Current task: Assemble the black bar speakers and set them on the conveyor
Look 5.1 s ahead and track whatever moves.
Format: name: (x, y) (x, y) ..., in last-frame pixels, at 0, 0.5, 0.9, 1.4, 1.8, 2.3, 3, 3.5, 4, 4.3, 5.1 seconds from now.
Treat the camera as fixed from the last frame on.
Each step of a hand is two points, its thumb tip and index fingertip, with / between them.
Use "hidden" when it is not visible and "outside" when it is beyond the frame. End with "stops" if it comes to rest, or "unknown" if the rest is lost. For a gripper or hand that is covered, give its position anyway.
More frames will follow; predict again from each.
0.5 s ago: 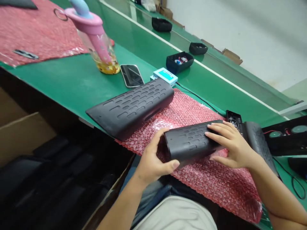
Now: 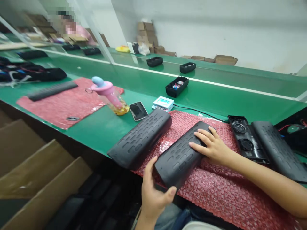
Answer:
black ribbed speaker shell: (183, 155) (167, 158) (171, 151) stops
black bar speaker body: (141, 139) (141, 139) (139, 136) (131, 143) (133, 138) (130, 143) (131, 142) (130, 137) (133, 134) (131, 135) (134, 133)
open black speaker housing with drivers and blue battery: (177, 86) (177, 86) (177, 86) (177, 86) (177, 86) (190, 91) (198, 96) (201, 98) (230, 102) (232, 164) (204, 175)
left hand: (173, 182)/(155, 158) (130, 173)/(129, 159) (142, 139)/(138, 119) (140, 135)/(135, 121) (139, 133)/(136, 121) (133, 138)/(134, 121) (132, 137)/(134, 120) (131, 135)/(134, 120) (134, 131)/(136, 118) (137, 130)/(137, 118) (139, 130)/(137, 117)
right hand: (200, 150)/(188, 145) (186, 147)/(170, 145) (170, 137)/(158, 126) (144, 131)/(137, 115) (148, 111)/(146, 103) (193, 94)/(193, 92) (186, 89)/(193, 93) (190, 89)/(197, 97) (218, 94)/(230, 101) (236, 188)/(244, 166) (224, 221)/(217, 177)

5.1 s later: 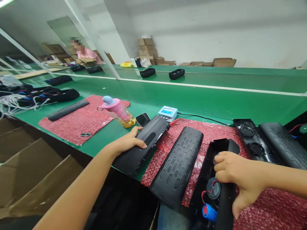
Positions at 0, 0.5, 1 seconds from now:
right hand: outside/(229, 187) outside/(232, 188) (235, 191)/(239, 188)

